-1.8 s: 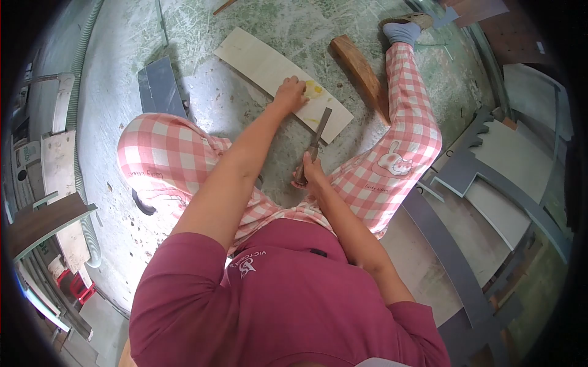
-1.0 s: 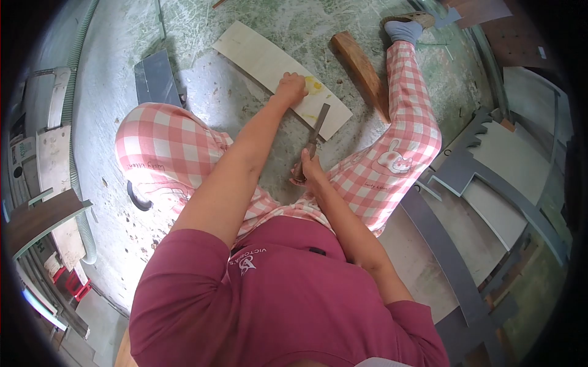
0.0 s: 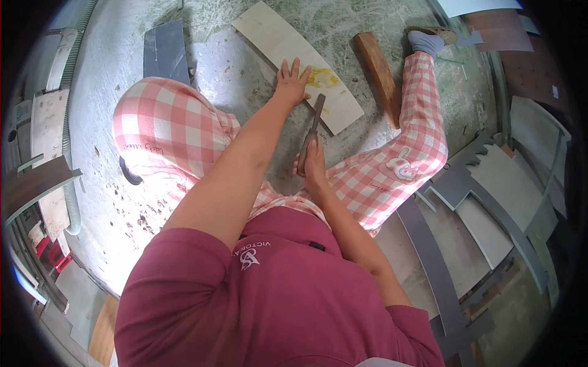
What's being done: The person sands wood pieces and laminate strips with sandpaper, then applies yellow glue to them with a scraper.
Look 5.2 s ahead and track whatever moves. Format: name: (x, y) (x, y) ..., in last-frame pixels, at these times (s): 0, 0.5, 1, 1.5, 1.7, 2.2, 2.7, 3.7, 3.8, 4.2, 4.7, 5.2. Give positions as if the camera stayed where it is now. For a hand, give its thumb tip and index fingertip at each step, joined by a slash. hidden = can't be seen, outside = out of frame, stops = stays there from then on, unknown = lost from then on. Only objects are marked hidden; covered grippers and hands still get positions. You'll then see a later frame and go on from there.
pale rectangular laminate board with yellow glue: (300, 62) (300, 62) (300, 62) (300, 62) (300, 62) (300, 62) (300, 62) (284, 72) (285, 72) (284, 69) (284, 65) (281, 63)
long metal chisel scraper with dark handle: (311, 134) (319, 113) (318, 115) (317, 122) (317, 118) (319, 120) (321, 112) (319, 128) (319, 129) (316, 127) (309, 134) (309, 126)
right hand: (313, 137)/(310, 134) (316, 123)/(314, 120) (315, 121)/(315, 119) (315, 130)/(315, 127) (316, 129)/(319, 124) (316, 128)/(318, 125) (319, 120)/(323, 115) (321, 139)/(326, 133) (321, 139)/(325, 132) (318, 136)/(324, 129) (310, 141)/(316, 134) (311, 133)/(316, 128)

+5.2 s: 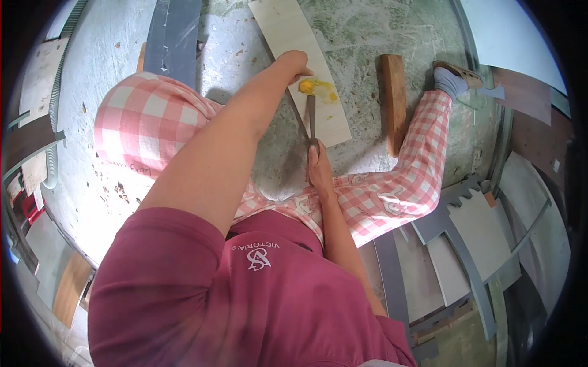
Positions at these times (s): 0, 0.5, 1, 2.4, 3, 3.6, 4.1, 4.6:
pale rectangular laminate board with yellow glue: (302, 65) (304, 64) (303, 59) (307, 54) stops
long metal chisel scraper with dark handle: (312, 137) (314, 142) (317, 120) (320, 121) (317, 125) (317, 121) stops
left hand: (313, 75)/(295, 78) (314, 74)/(295, 79) (313, 69)/(295, 74) (315, 66)/(297, 66) (315, 63)/(300, 59) (312, 50)/(293, 54) stops
right hand: (314, 146)/(318, 140) (313, 152)/(320, 142) (315, 129)/(313, 129) (318, 132)/(319, 130) (316, 134)/(319, 132) (318, 131)/(322, 126) (317, 129)/(316, 129) (318, 128)/(320, 130)

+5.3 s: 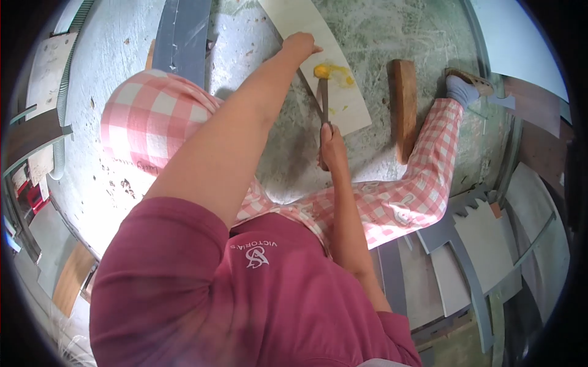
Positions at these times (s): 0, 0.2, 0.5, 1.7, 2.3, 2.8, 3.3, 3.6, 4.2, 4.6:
pale rectangular laminate board with yellow glue: (316, 51) (316, 51) (314, 52) (325, 53) (317, 69) stops
long metal chisel scraper with dark handle: (325, 120) (327, 118) (324, 134) (334, 139) (330, 150) (326, 145) stops
left hand: (324, 48)/(303, 55) (322, 47)/(300, 55) (321, 46)/(301, 51) (335, 68)/(333, 63) (320, 82)/(316, 79) (307, 75)/(305, 71) (315, 95)/(318, 86) (317, 96)/(323, 86) (320, 98)/(326, 91) (320, 96)/(321, 87)
right hand: (326, 129)/(324, 130) (326, 123)/(325, 127) (327, 132)/(324, 138) (333, 143)/(332, 149) (329, 158)/(330, 160) (325, 152)/(327, 153) (326, 153)/(328, 154) (324, 152)/(326, 154) (320, 152)/(328, 151) (318, 152)/(326, 153)

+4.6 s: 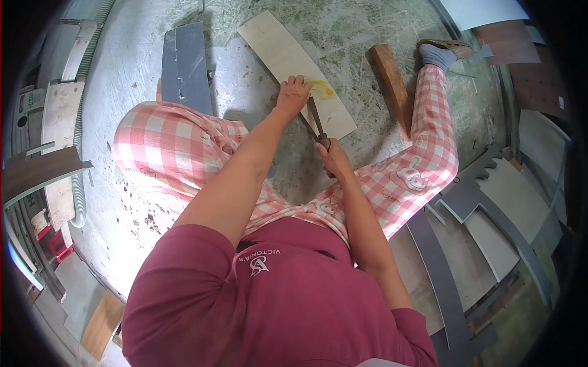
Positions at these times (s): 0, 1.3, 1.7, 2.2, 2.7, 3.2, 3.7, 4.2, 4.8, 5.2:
long metal chisel scraper with dark handle: (322, 134) (326, 123) (326, 119) (321, 123) (323, 127) (307, 127) (320, 125) (323, 130) (318, 122) (320, 122)
left hand: (308, 95)/(306, 87) (301, 70)/(288, 75) (299, 73)/(283, 78) (301, 70)/(286, 76) (300, 70)/(285, 75) (301, 70)/(286, 75) (300, 70)/(285, 75) (300, 70)/(285, 75) (297, 63)/(281, 68) (296, 60)/(280, 67)
right hand: (318, 144)/(327, 146) (331, 133)/(333, 124) (332, 129)/(333, 118) (326, 136)/(327, 125) (328, 137)/(330, 126) (311, 135)/(310, 132) (322, 135)/(327, 128) (324, 137)/(330, 127) (320, 130)/(326, 124) (319, 129)/(324, 124)

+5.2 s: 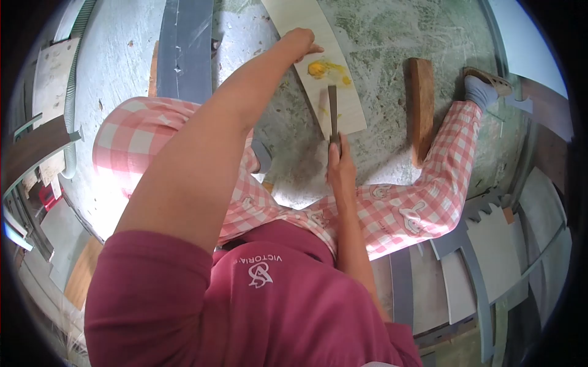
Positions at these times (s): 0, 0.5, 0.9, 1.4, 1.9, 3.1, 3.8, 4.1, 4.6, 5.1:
pale rectangular laminate board with yellow glue: (316, 51) (314, 46) (322, 74) (322, 74) (322, 74) (322, 74) (322, 74) (322, 74) (318, 78) (325, 76)
long metal chisel scraper with dark handle: (334, 133) (334, 137) (337, 142) (335, 159) (334, 159) (336, 149) (336, 150) (333, 153) (348, 142) (344, 114)
left hand: (324, 48)/(303, 52) (324, 51)/(307, 46) (328, 76)/(323, 65) (332, 103)/(324, 99) (333, 111)/(324, 98) (327, 99)/(319, 101) (308, 40)/(305, 55) (252, 30)/(268, 45) (313, 92)/(297, 69) (313, 83)/(300, 69)
right hand: (331, 143)/(338, 134) (334, 148)/(340, 142) (335, 152)/(341, 145) (335, 170)/(342, 163) (333, 170)/(339, 165) (335, 161)/(339, 163) (334, 161)/(339, 164) (331, 162)/(333, 167) (346, 161)/(353, 158) (339, 135)/(356, 126)

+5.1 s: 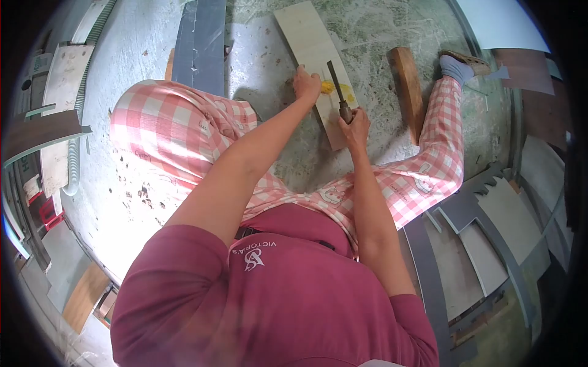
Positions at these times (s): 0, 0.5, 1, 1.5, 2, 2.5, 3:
pale rectangular laminate board with yellow glue: (322, 72) (336, 58) (334, 52) (320, 50) stops
long metal chisel scraper with dark handle: (342, 99) (323, 99) (345, 115) (332, 113) (331, 97) (329, 100) (349, 98)
left hand: (313, 74)/(300, 65) (308, 55)/(299, 46) (292, 96)/(285, 60) (296, 86)/(281, 53) (291, 79)/(278, 41) stops
right hand: (340, 118)/(354, 110) (321, 117)/(328, 112) (346, 126)/(353, 120) (334, 124)/(337, 110) (337, 105)/(337, 96) (336, 110)/(335, 99) (354, 105)/(352, 95)

